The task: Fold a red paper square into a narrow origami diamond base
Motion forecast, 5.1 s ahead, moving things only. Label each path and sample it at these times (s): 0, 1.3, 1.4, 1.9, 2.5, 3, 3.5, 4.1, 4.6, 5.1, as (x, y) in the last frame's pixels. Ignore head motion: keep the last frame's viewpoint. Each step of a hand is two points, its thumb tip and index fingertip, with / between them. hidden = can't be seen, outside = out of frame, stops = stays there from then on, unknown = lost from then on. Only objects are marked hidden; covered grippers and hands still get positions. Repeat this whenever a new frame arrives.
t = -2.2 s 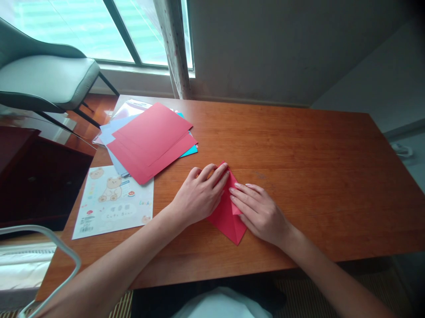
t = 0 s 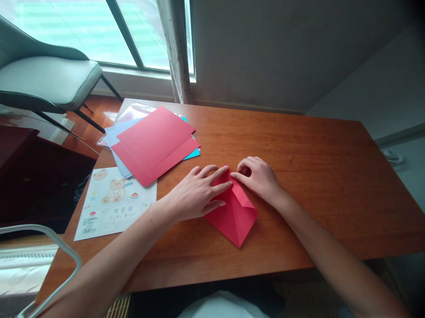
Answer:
left hand: (224, 202)/(234, 185) (223, 201)/(234, 189) (223, 201)/(234, 189) (222, 201)/(234, 189) (221, 200)/(233, 185) (217, 191)/(216, 172) (217, 188)/(215, 169) (223, 188)/(214, 167) (221, 197)/(228, 174) (218, 206)/(233, 182)
right hand: (232, 174)/(241, 175) (240, 178)/(243, 180) (236, 178)/(243, 178) (237, 186)/(247, 180) (224, 149)/(233, 149) (251, 180)/(247, 173) (247, 187)/(238, 180) (237, 196)/(227, 187) (232, 200)/(224, 191) (238, 194)/(229, 182)

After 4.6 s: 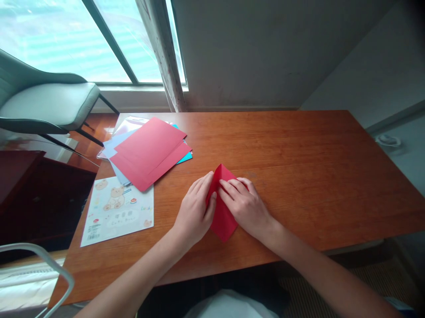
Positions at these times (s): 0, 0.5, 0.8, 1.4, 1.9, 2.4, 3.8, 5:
red origami paper square: (222, 204) (226, 205) (229, 207) (233, 204) (221, 193) (221, 193) (222, 195) (222, 197)
left hand: (213, 194)/(218, 173) (212, 204)/(225, 180) (216, 207)/(227, 179) (216, 202)/(227, 179) (205, 192)/(213, 169) (205, 198)/(218, 175) (205, 199)/(218, 181) (212, 200)/(222, 183)
right hand: (225, 197)/(217, 190) (230, 191)/(222, 181) (232, 187)/(224, 178) (244, 183)/(235, 174) (226, 186)/(221, 180) (227, 186)/(220, 179) (223, 174)/(217, 160) (223, 176)/(219, 166)

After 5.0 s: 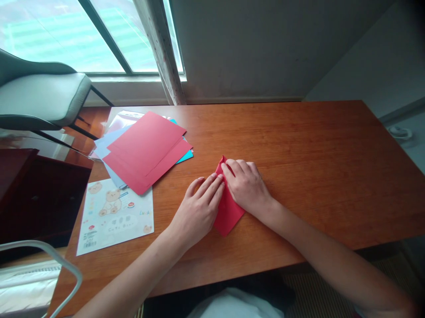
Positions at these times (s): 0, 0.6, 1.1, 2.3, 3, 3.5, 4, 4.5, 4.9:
right hand: (227, 176)/(222, 164) (226, 176)/(221, 167) (227, 176)/(223, 168) (225, 172)/(221, 163) (228, 155)/(224, 158) (227, 158)/(219, 156) (225, 155)/(218, 154) (227, 176)/(222, 162) (226, 175)/(221, 158)

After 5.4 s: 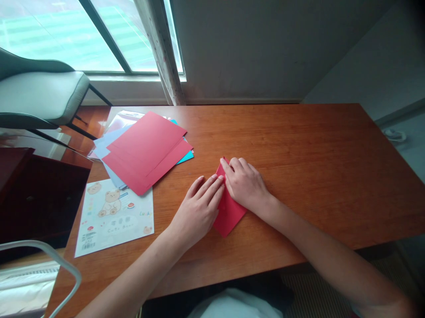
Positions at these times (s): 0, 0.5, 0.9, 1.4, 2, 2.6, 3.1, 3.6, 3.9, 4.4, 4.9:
right hand: (227, 176)/(222, 159) (226, 173)/(223, 157) (230, 175)/(224, 160) (227, 176)/(222, 163) (228, 170)/(224, 157) (227, 172)/(223, 158) (226, 182)/(215, 173) (233, 172)/(220, 166) (231, 169)/(222, 163) (216, 172)/(218, 156) (215, 173)/(215, 147)

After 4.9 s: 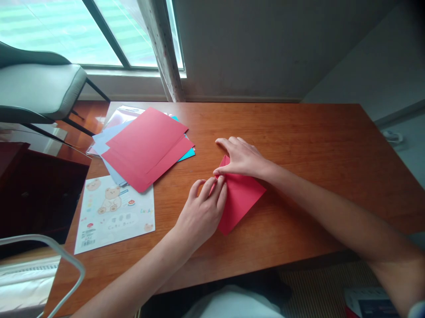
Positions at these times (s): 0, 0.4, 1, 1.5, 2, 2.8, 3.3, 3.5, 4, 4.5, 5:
red origami paper square: (234, 193) (234, 192) (233, 193) (228, 194) (229, 195) (230, 196) (230, 195) (224, 195) (217, 201) (215, 202) (223, 203)
left hand: (219, 201)/(226, 184) (219, 201)/(227, 184) (218, 202)/(226, 183) (219, 201)/(232, 181) (219, 201)/(231, 178) (218, 202)/(231, 184) (211, 195)/(223, 170) (202, 188)/(207, 178) (201, 180)/(204, 177) (205, 175)/(207, 155) (206, 185)/(205, 166)
right hand: (217, 170)/(217, 145) (223, 156)/(221, 137) (238, 166)/(233, 164) (223, 198)/(221, 174) (238, 198)/(228, 177) (228, 178)/(223, 159) (241, 153)/(234, 148) (251, 163)/(242, 161) (248, 183)/(245, 191) (226, 181)/(221, 178) (233, 179)/(228, 177)

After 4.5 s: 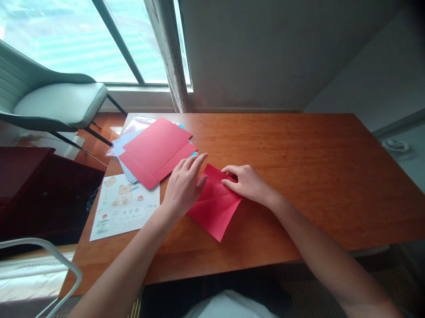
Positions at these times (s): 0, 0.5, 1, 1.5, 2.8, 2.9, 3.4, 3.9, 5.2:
red origami paper square: (214, 201) (221, 201) (224, 205) (228, 205) (223, 203) stops
left hand: (205, 175)/(208, 157) (206, 185)/(206, 168) (212, 193)/(222, 182) (213, 194)/(222, 178) (215, 186)/(221, 171) (216, 185)/(220, 171) (215, 184)/(221, 172) (221, 195)/(227, 181) (224, 200)/(226, 179)
right hand: (224, 181)/(220, 179) (230, 180)/(226, 177) (237, 190)/(244, 191) (244, 195)/(244, 190) (239, 204)/(226, 197) (238, 205)/(227, 199) (236, 206)/(227, 202) (236, 205)/(227, 201) (231, 171)/(229, 172)

